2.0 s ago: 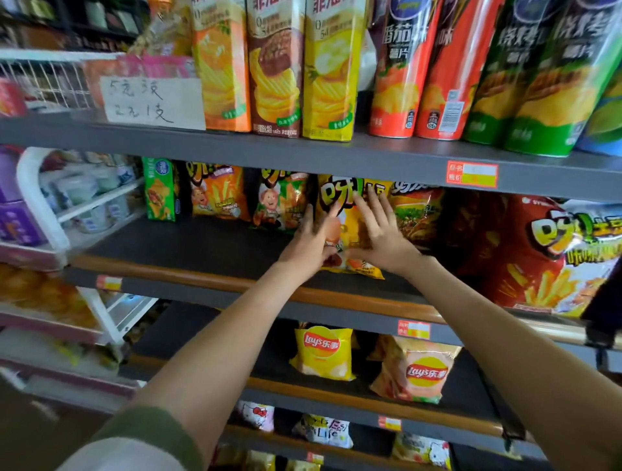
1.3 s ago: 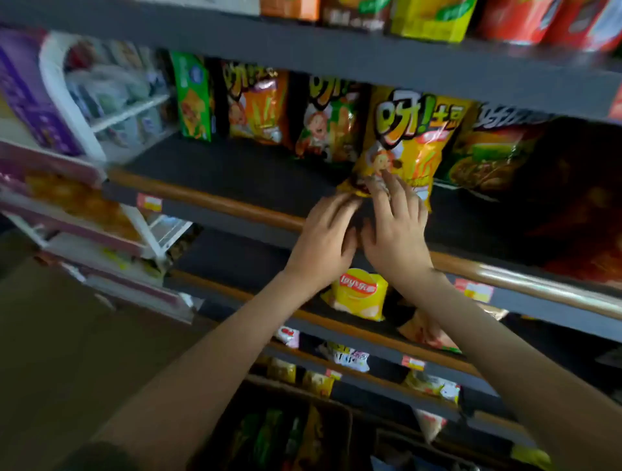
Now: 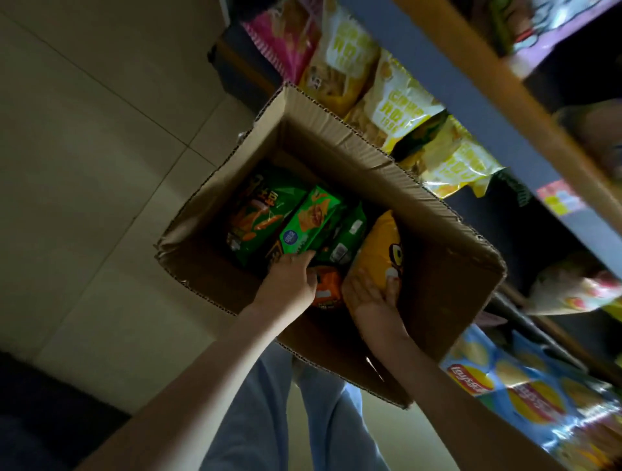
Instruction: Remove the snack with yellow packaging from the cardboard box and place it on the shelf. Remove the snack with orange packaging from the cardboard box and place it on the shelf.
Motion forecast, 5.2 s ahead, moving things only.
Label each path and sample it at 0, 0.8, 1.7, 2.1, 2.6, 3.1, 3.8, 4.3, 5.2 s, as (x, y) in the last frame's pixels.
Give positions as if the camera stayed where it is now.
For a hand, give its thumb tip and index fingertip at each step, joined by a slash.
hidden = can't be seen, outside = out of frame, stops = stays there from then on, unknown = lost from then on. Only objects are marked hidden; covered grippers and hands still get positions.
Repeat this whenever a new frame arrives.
orange potato snack bag: (327, 287) (327, 287) (327, 287) (327, 287) (327, 287) (327, 287) (327, 287) (327, 287) (439, 242)

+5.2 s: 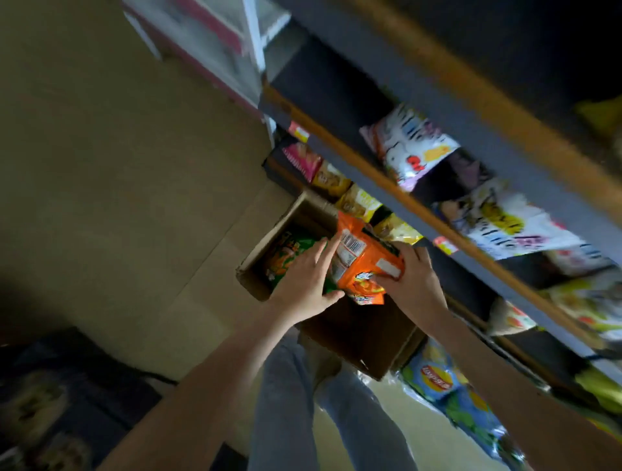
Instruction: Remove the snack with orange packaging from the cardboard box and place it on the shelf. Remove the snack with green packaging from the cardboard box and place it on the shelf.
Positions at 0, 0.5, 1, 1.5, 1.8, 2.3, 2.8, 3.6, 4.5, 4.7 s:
orange potato snack bag: (364, 262) (525, 172) hidden hidden hidden hidden hidden hidden hidden hidden
left hand: (346, 294)/(340, 231) (461, 13)/(437, 73) unknown
right hand: (373, 275)/(391, 242) (538, 242)/outside unknown

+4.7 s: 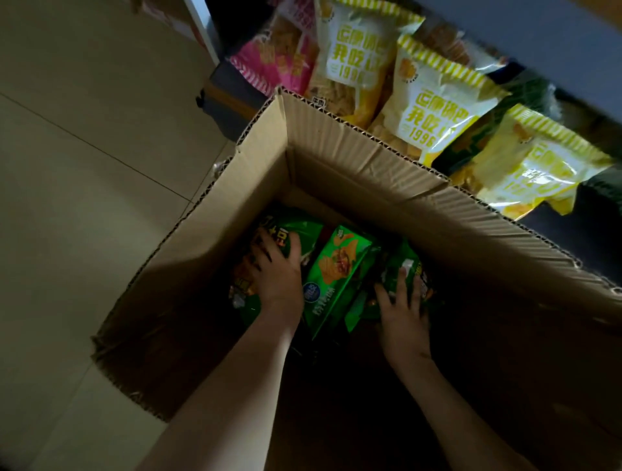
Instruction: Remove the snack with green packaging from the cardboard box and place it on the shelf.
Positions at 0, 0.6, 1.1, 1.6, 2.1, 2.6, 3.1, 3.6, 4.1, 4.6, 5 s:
green potato snack bag: (277, 257) (345, 286) hidden hidden hidden hidden hidden hidden hidden hidden hidden
left hand: (289, 268)/(286, 228) (342, 365)/(328, 255) unknown
right hand: (383, 321)/(377, 277) (349, 367)/(387, 290) unknown

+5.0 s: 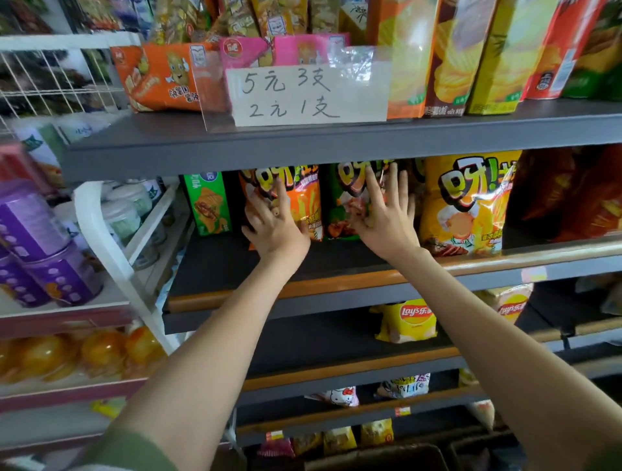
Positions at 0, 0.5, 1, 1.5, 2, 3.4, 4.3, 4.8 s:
green potato snack bag: outside outside outside outside outside (331, 424) (272, 368) (408, 217)
left hand: (305, 222)/(276, 177) (390, 389)/(376, 358) outside outside outside (266, 415)/(312, 377) (273, 375)/(204, 318) (383, 275)/(350, 208)
right hand: (352, 215)/(370, 168) (410, 366)/(404, 340) outside outside outside (346, 425)/(308, 356) (320, 402)/(295, 301) (392, 277)/(402, 214)

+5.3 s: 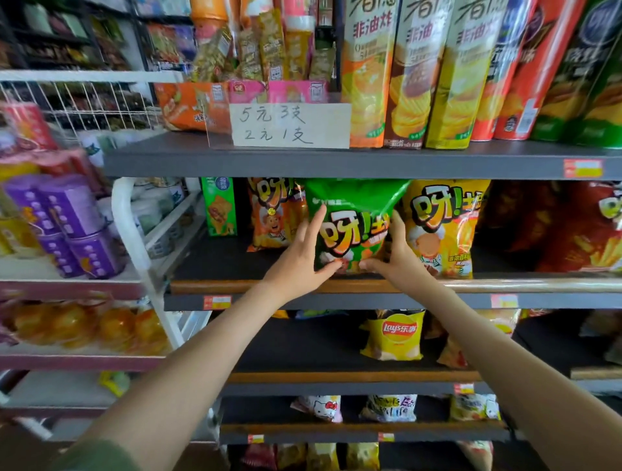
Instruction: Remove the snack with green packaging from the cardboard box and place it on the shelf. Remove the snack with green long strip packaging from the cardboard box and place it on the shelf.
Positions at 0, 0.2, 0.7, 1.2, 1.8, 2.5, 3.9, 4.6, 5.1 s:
long green chip pack: outside outside outside outside outside outside (206, 285) (205, 219) (208, 222)
left hand: (343, 261)/(327, 202) (345, 241)/(322, 188) (352, 240)/(338, 190) (343, 303)/(337, 267) outside outside (166, 305)/(157, 309) (225, 245)/(193, 211) (220, 248)/(205, 198)
right hand: (360, 262)/(383, 210) (358, 247)/(381, 195) (356, 252)/(369, 207) (363, 298)/(363, 264) outside outside (262, 328)/(265, 277) (220, 263)/(253, 222) (222, 261)/(216, 204)

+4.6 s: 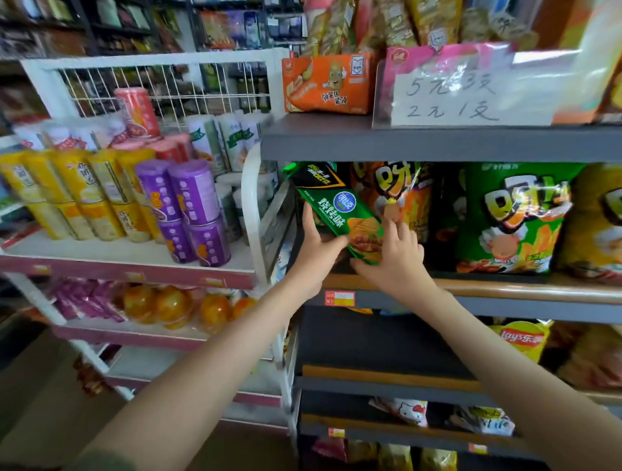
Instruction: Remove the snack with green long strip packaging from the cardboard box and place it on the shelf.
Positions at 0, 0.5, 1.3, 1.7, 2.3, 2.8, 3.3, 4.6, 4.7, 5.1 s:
long green chip pack: (338, 209) (337, 212) (325, 202) (324, 200) (327, 193) (327, 193) (327, 193) (327, 193) (327, 193) hidden
long green chip pack: outside outside outside outside outside outside outside (413, 400) (390, 367) (335, 232)
left hand: (354, 237)/(314, 200) (339, 240)/(323, 186) (312, 216)/(317, 176) (311, 220)/(314, 183) (383, 326)/(370, 295) outside outside (426, 414)/(384, 361) (407, 381)/(368, 327) (343, 276)/(329, 230)
right hand: (350, 257)/(384, 213) (344, 254)/(341, 192) (338, 217)/(339, 175) (333, 230)/(326, 182) (394, 319)/(384, 292) outside outside (438, 444)/(439, 371) (408, 411)/(406, 331) (337, 286)/(359, 225)

